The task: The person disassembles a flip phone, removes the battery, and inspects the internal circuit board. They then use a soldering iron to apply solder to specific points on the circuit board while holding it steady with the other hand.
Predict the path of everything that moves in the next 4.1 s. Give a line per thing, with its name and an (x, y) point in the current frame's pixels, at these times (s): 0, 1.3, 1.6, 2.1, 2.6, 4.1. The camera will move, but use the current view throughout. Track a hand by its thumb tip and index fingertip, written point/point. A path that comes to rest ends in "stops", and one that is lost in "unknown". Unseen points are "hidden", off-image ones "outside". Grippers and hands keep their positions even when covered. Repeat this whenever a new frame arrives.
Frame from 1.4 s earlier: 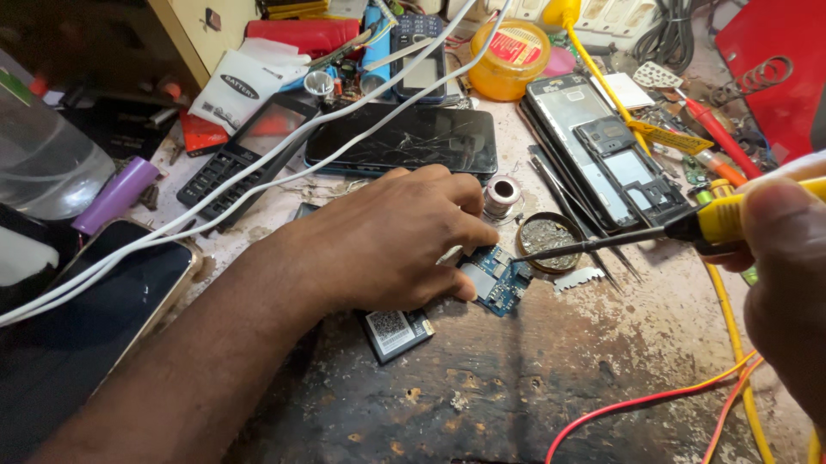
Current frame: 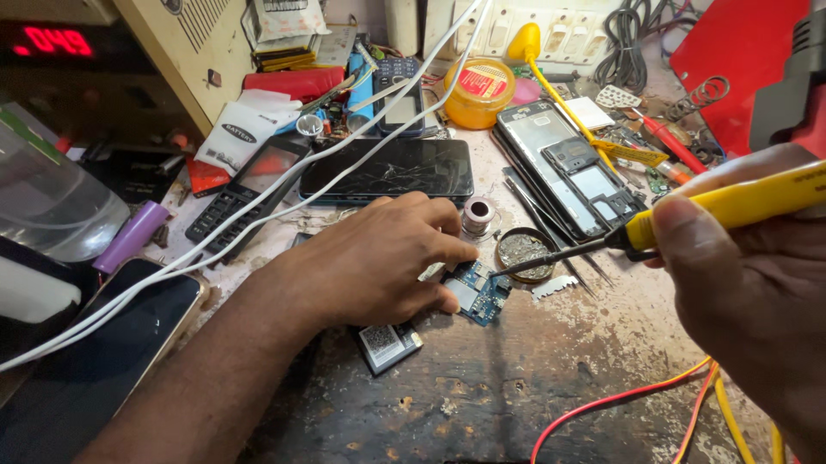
yellow soldering iron: (703, 213) (703, 223) (710, 228) (714, 225) (703, 225) (695, 229)
right hand: (676, 201)/(683, 200) (662, 214)/(668, 217) (669, 224)/(676, 218) (681, 217)/(695, 207) (669, 218)/(682, 214) (665, 224)/(678, 216)

